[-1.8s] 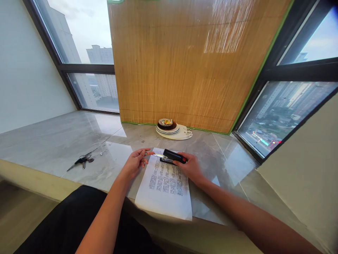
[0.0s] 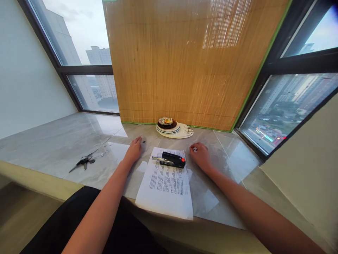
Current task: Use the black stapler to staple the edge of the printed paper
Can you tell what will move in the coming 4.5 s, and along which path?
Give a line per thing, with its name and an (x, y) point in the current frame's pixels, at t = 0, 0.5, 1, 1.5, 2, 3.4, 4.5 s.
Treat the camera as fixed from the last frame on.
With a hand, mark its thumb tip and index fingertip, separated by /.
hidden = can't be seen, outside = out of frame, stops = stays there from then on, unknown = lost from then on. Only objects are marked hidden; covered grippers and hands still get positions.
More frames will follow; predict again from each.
black stapler: (173, 160) (173, 160) (173, 160) (172, 160) (172, 159) (183, 153) (201, 177)
printed paper: (166, 183) (166, 183) (166, 183) (166, 183) (166, 183) (166, 183) (164, 176)
left hand: (140, 146)/(144, 141) (142, 147)/(145, 147) (141, 143)/(143, 142) (156, 153)/(157, 152) (159, 159)/(161, 158) (166, 156)/(166, 155) (179, 194)/(188, 185)
right hand: (192, 148)/(190, 149) (190, 149)/(188, 151) (187, 149)/(185, 150) (180, 152)/(178, 154) (179, 152)/(179, 155) (185, 155)/(183, 146) (199, 181)/(189, 168)

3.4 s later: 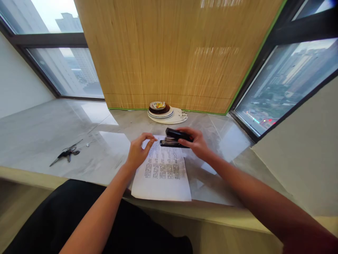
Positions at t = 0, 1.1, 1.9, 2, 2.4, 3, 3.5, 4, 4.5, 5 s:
black stapler: (176, 138) (194, 161) (191, 165) (189, 163) (204, 154) (162, 151) (191, 151) stops
printed paper: (163, 169) (157, 163) (157, 163) (156, 162) (156, 162) (160, 166) (190, 163) (189, 162) (160, 163) (143, 168)
left hand: (157, 143)/(158, 142) (172, 180)/(181, 171) (171, 179)/(182, 172) (171, 179)/(182, 172) (170, 176)/(179, 172) (139, 137)/(143, 140) (139, 137)/(143, 140) (140, 137)/(144, 140) (136, 135)/(139, 138) (123, 132)/(128, 135)
right hand: (178, 141)/(176, 132) (193, 166)/(182, 154) (190, 166)/(177, 160) (189, 167)/(176, 162) (204, 156)/(196, 148) (159, 153)/(156, 144) (198, 138)/(199, 136) (182, 135)/(181, 129) (152, 135)/(156, 128) (137, 139)/(140, 130)

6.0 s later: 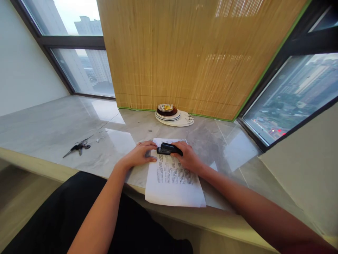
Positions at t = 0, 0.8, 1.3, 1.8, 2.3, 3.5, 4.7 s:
left hand: (157, 160)/(160, 150) (159, 155)/(161, 151) (157, 147)/(157, 138) (155, 145)/(160, 145) (150, 144)/(153, 142) (178, 152)/(179, 155) (151, 134)/(151, 135)
right hand: (173, 153)/(170, 146) (186, 144)/(183, 151) (173, 155)/(171, 148) (175, 158)/(169, 159) (178, 151)/(172, 150) (177, 156)/(172, 153) (189, 138)/(185, 137)

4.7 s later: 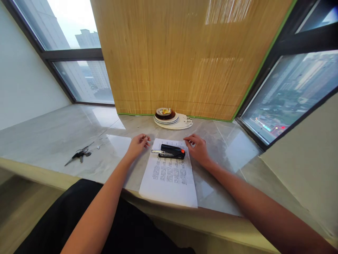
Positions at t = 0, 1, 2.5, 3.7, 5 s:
black stapler: (172, 152) (172, 152) (172, 152) (201, 159) (205, 178)
left hand: (149, 139)/(150, 140) (157, 151)/(160, 150) (157, 153)/(160, 152) (178, 179)/(182, 167) (183, 193)/(198, 188)
right hand: (187, 141)/(183, 140) (185, 143)/(182, 143) (177, 151)/(174, 144) (202, 163)/(197, 154) (207, 181)/(195, 175)

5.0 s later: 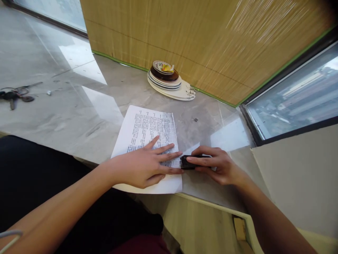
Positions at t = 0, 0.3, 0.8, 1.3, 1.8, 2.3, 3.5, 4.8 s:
black stapler: (195, 162) (195, 162) (195, 163) (207, 159) (167, 131) (192, 143) (140, 123) (152, 125)
printed paper: (149, 149) (149, 149) (149, 149) (149, 147) (146, 151) (183, 161) (129, 139) (146, 153)
left hand: (165, 176)/(185, 174) (165, 176)/(186, 175) (165, 177)/(184, 175) (163, 176)/(186, 173) (128, 107)/(135, 111) (130, 107)/(136, 114) (113, 100)/(118, 105) (137, 130)/(139, 126)
right hand: (198, 167)/(187, 160) (198, 167)/(186, 160) (194, 169)/(181, 162) (211, 167)/(199, 151) (160, 131)/(161, 126) (190, 135)/(188, 134) (137, 109)/(134, 102) (168, 122)/(165, 130)

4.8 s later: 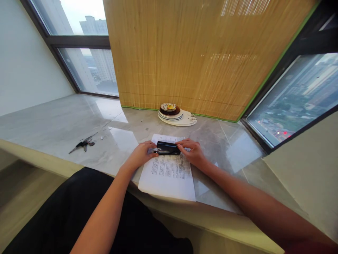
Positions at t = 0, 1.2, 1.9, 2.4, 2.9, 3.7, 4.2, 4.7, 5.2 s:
left hand: (158, 154)/(159, 151) (150, 146)/(154, 142) (167, 162)/(168, 155) (173, 161)/(172, 150) (145, 132)/(150, 127) (155, 141)/(152, 139) (158, 145)/(158, 141) (156, 147)/(158, 146) (160, 151)/(162, 148)
right hand: (179, 145)/(178, 151) (178, 150)/(173, 147) (169, 163)/(165, 157) (173, 160)/(169, 157) (200, 136)/(198, 137) (175, 146)/(172, 144) (177, 144)/(171, 144) (174, 149)/(170, 144) (175, 154)/(171, 146)

